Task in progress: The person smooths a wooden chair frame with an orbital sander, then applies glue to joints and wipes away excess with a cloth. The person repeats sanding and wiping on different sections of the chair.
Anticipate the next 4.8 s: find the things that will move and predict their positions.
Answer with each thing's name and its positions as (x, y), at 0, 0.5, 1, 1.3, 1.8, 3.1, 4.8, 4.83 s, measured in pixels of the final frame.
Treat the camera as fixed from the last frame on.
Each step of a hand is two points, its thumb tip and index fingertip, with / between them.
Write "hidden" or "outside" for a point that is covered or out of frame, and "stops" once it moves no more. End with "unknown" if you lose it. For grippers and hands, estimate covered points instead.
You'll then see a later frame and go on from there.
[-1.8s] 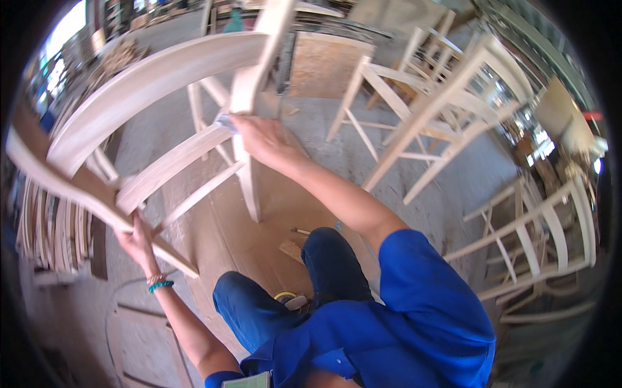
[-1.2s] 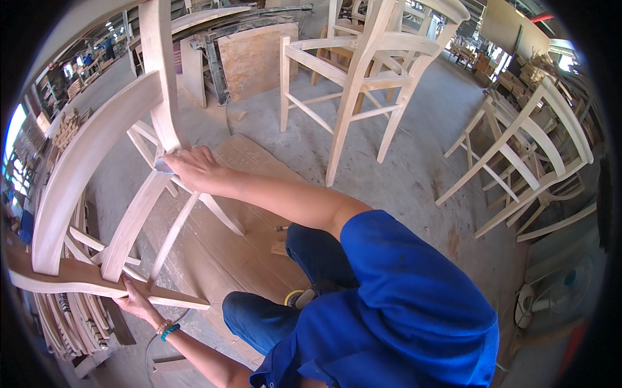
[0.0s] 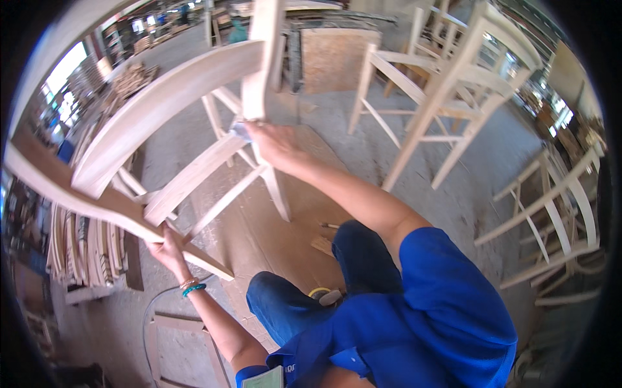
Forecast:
unfinished wooden chair frame: (194, 175) (211, 167) (196, 179) (217, 162) (205, 173) (209, 167) (214, 168) (214, 170)
folded blue-white sandpaper: (240, 130) (258, 124) (233, 150) (174, 207) (190, 163) (215, 140) (291, 108) (286, 109)
right hand: (262, 136)/(257, 133) (278, 128)/(261, 114) (255, 147)/(227, 137) (204, 197)/(174, 182) (196, 165)/(203, 157) (206, 147)/(224, 147) (292, 113)/(289, 101) (288, 111)/(287, 101)

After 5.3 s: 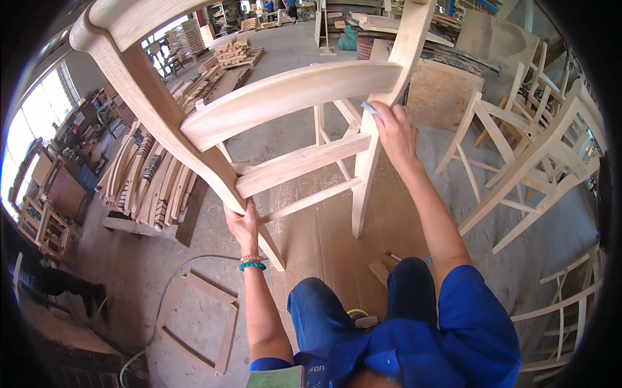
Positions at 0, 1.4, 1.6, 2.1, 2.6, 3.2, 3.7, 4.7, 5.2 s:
folded blue-white sandpaper: (370, 109) (357, 143) (366, 140) (357, 147) (362, 141) (361, 141) (384, 129) (377, 142) (374, 137)
right hand: (373, 123)/(376, 108) (376, 149)/(361, 133) (380, 148)/(366, 130) (375, 155)/(363, 135) (374, 150)/(364, 128) (368, 155)/(358, 139) (375, 130)/(391, 133) (369, 141)/(380, 144) (368, 136)/(377, 144)

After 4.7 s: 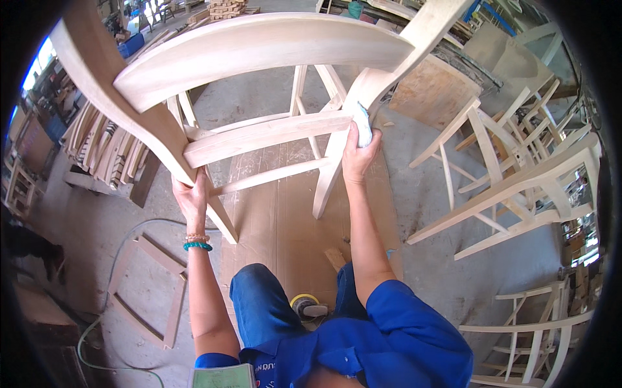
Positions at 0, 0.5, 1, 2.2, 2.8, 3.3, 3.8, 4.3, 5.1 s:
unfinished wooden chair frame: (268, 134) (268, 135) (266, 133) (247, 135) (266, 131) (279, 128) (283, 129) (270, 129) (263, 134)
folded blue-white sandpaper: (362, 124) (360, 118) (357, 113) (320, 124) (218, 212) (203, 165) (230, 158) (268, 145) hidden
right hand: (354, 121)/(365, 128) (353, 116)/(362, 126) (350, 117)/(358, 129) (322, 135)/(320, 115) (242, 201)/(220, 200) (226, 162)/(191, 147) (242, 159)/(214, 139) (278, 148)/(246, 129) (278, 132)/(259, 119)

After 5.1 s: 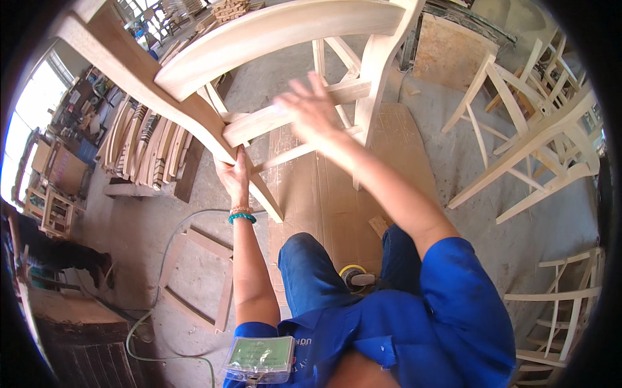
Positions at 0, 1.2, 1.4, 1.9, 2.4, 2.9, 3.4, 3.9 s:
unfinished wooden chair frame: (292, 110) (314, 103) (305, 101) (316, 100) (295, 105) (305, 101) (290, 109) (297, 114)
folded blue-white sandpaper: hidden (404, 196) (390, 209) (390, 205) (394, 203) hidden hidden hidden
left hand: (243, 142)/(231, 139) (265, 143)/(229, 132) (312, 121)/(290, 88) (304, 121)/(294, 91) (356, 95)/(327, 90) (266, 132)/(238, 111) (244, 140)/(231, 115) (261, 150)/(249, 114)
right hand: (305, 105)/(286, 96) (409, 200)/(399, 189) (397, 213)/(391, 202) (395, 212)/(390, 199) (396, 207)/(393, 197) (443, 263)/(433, 259) (440, 269)/(429, 276) (425, 255)/(434, 256)

